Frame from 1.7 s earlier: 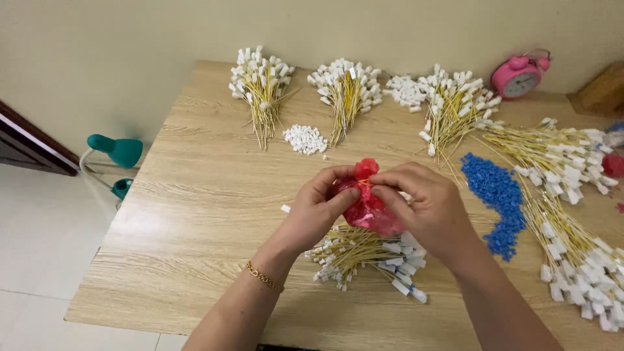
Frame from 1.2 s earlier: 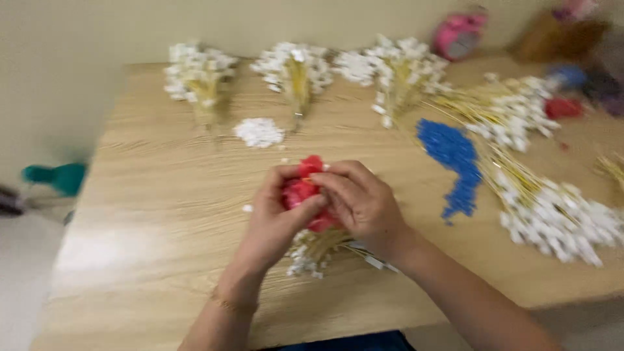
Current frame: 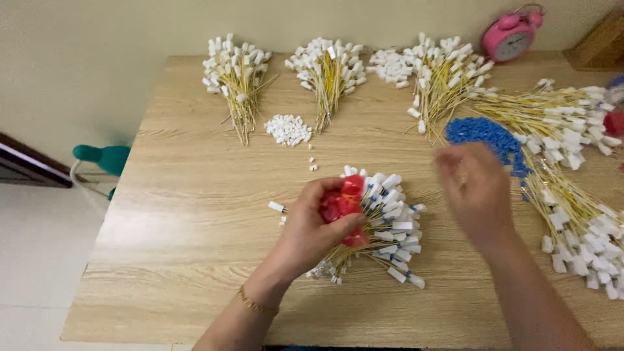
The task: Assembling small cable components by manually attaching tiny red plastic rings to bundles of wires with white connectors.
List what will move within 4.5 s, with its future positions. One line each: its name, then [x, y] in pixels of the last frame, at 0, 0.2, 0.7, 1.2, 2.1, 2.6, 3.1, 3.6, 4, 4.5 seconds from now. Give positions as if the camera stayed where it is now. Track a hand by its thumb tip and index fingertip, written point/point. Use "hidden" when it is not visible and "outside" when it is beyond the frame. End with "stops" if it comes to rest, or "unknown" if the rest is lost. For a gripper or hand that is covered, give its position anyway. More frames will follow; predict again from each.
red plastic bag: [345, 207] [351, 211] [339, 211] [338, 207] [345, 204] [323, 190] [336, 197] [329, 201] [327, 208] [361, 210]
yellow rubber band: [351, 197] [356, 199] [344, 198] [352, 200] [351, 200] [326, 176] [335, 184] [346, 193] [324, 192] [351, 201]
left hand: [360, 216]/[347, 185] [364, 218]/[355, 188] [348, 223]/[340, 189] [347, 214]/[342, 194] [337, 209]/[340, 192] [322, 189]/[321, 174] [347, 202]/[350, 186] [315, 186]/[326, 178] [309, 192]/[330, 184] [340, 205]/[353, 188]
right hand: [436, 166]/[440, 161] [371, 211]/[371, 200] [353, 209]/[356, 200] [386, 206]/[388, 211] [374, 166]/[369, 167] [383, 206]/[379, 217] [354, 193]/[344, 195] [373, 210]/[365, 206] [388, 151]/[387, 152] [386, 140]/[380, 147]

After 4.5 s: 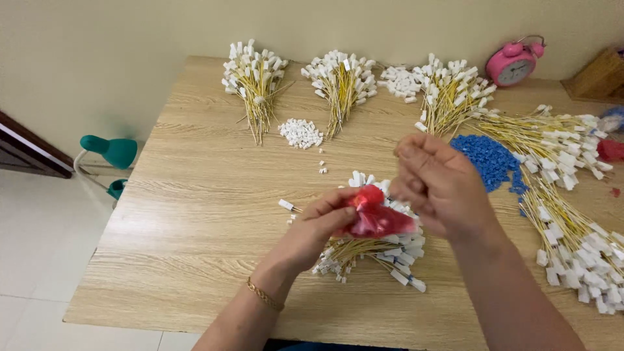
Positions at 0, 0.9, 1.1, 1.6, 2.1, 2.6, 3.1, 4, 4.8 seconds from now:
red plastic bag: [375, 214] [351, 222] [353, 222] [355, 223] [349, 210] [351, 217] [335, 200] [329, 199] [345, 182]
yellow rubber band: [366, 205] [357, 200] [361, 202] [358, 208] [359, 203] [362, 212] [361, 185] [451, 157] hidden
left hand: [356, 208]/[368, 193] [353, 208]/[368, 195] [355, 210]/[369, 193] [359, 213]/[366, 201] [352, 205]/[349, 194] [356, 221]/[358, 201] [343, 201]/[345, 187] [336, 201]/[336, 181] [336, 177]/[340, 156]
right hand: [405, 148]/[399, 155] [426, 170]/[423, 173] [387, 202]/[385, 192] [374, 210]/[372, 201] [389, 220]/[394, 222] [394, 190]/[398, 191] [404, 173]/[405, 176] [457, 153]/[443, 157] [577, 104]/[581, 107]

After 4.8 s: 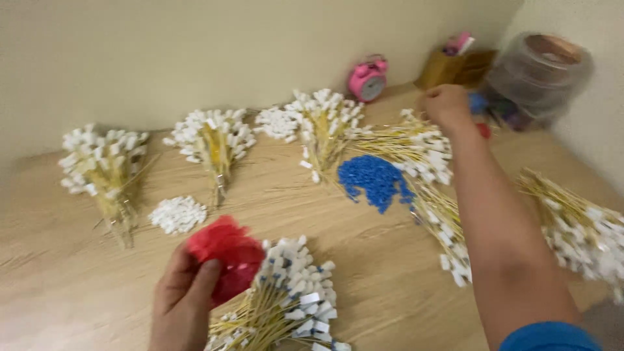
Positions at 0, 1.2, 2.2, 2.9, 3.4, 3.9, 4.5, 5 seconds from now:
red plastic bag: [226, 258] [240, 255] [284, 238] [306, 232] [321, 225] [417, 219] [417, 224] [405, 225]
bundle of yellow wires with white connectors and blue rings: [278, 302] [278, 302] [278, 302] [278, 302] [278, 302] [279, 285] [265, 207] [253, 208]
left hand: [212, 259]/[212, 230] [258, 293]/[241, 254] [220, 275]/[177, 234] [211, 266]/[218, 258] [259, 250]/[254, 223] [288, 319]/[286, 266] [266, 228]/[266, 189] [345, 267]/[331, 232]
right hand: [421, 102]/[425, 103] [288, 224]/[290, 219] [322, 241]/[315, 218] [359, 217]/[338, 198] [364, 229]/[344, 199] [455, 234]/[439, 201] [452, 230]/[440, 210] [441, 227]/[434, 208]

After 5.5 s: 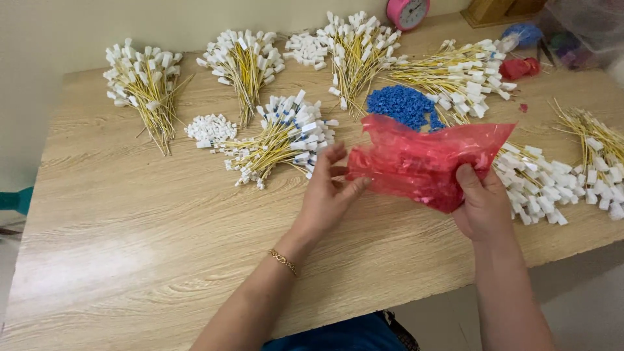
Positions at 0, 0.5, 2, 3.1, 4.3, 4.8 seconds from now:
red plastic bag: [427, 162] [416, 161] [401, 163] [411, 178] [406, 149] [412, 142]
left hand: [369, 182]/[346, 147] [347, 171]/[339, 172] [357, 209]/[355, 183] [353, 207]/[348, 201] [348, 200]/[343, 191] [345, 200]/[343, 192]
right hand: [466, 165]/[459, 146] [450, 159]/[441, 144] [435, 147]/[437, 141] [428, 200]/[440, 160] [439, 157]/[438, 141] [445, 153]/[446, 140]

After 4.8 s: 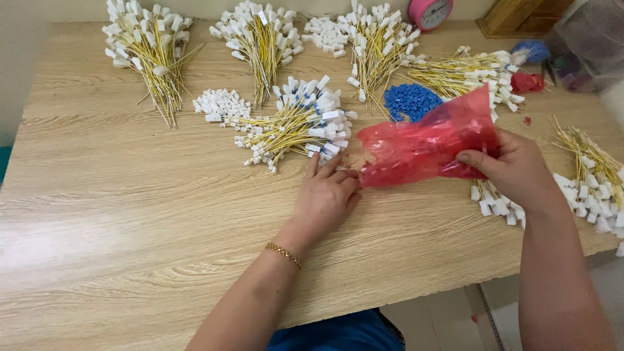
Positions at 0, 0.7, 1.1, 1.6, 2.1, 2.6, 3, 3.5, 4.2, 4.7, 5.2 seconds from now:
red plastic bag: [429, 142] [466, 144] [503, 130] [466, 112] [491, 99] [462, 7] [465, 16] [475, 18] stops
left hand: [358, 194]/[356, 186] [360, 183]/[362, 178] [415, 165]/[387, 116] [425, 96]/[425, 82] [447, 116]/[442, 106] [253, 214]/[246, 192] [222, 185]/[220, 174] [256, 159]/[249, 151] [254, 162]/[248, 150] [240, 135]/[238, 127] [250, 126]/[246, 120]
right hand: [462, 157]/[463, 144] [480, 164]/[483, 148] [487, 164]/[471, 145] [448, 153]/[435, 137] [414, 150]/[476, 88] [459, 11]/outside [452, 43]/[477, 17] [423, 217]/[423, 210] [408, 203]/[414, 202] [348, 177]/[345, 171] [338, 168]/[333, 160]

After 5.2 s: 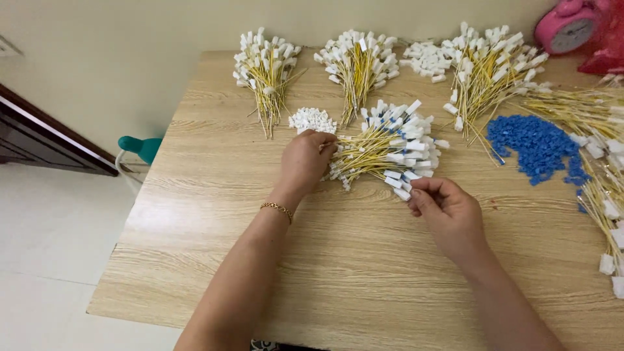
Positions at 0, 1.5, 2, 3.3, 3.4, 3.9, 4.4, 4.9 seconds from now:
single yellow wire with white connector: [327, 145] [362, 185] [362, 186] [368, 182] [370, 186] [348, 195] [258, 152] [243, 172]
left hand: [335, 145]/[333, 139] [355, 181]/[364, 181] [361, 189]/[363, 173] [325, 189]/[332, 175] [303, 188]/[310, 179] [307, 198]/[311, 193] [281, 166]/[277, 154] [371, 152]/[360, 150]
right hand: [416, 195]/[413, 187] [373, 192]/[373, 185] [375, 194]/[375, 185] [385, 196]/[382, 185] [386, 196]/[384, 185] [386, 196]/[384, 186] [446, 192]/[447, 187] [448, 194]/[448, 195]

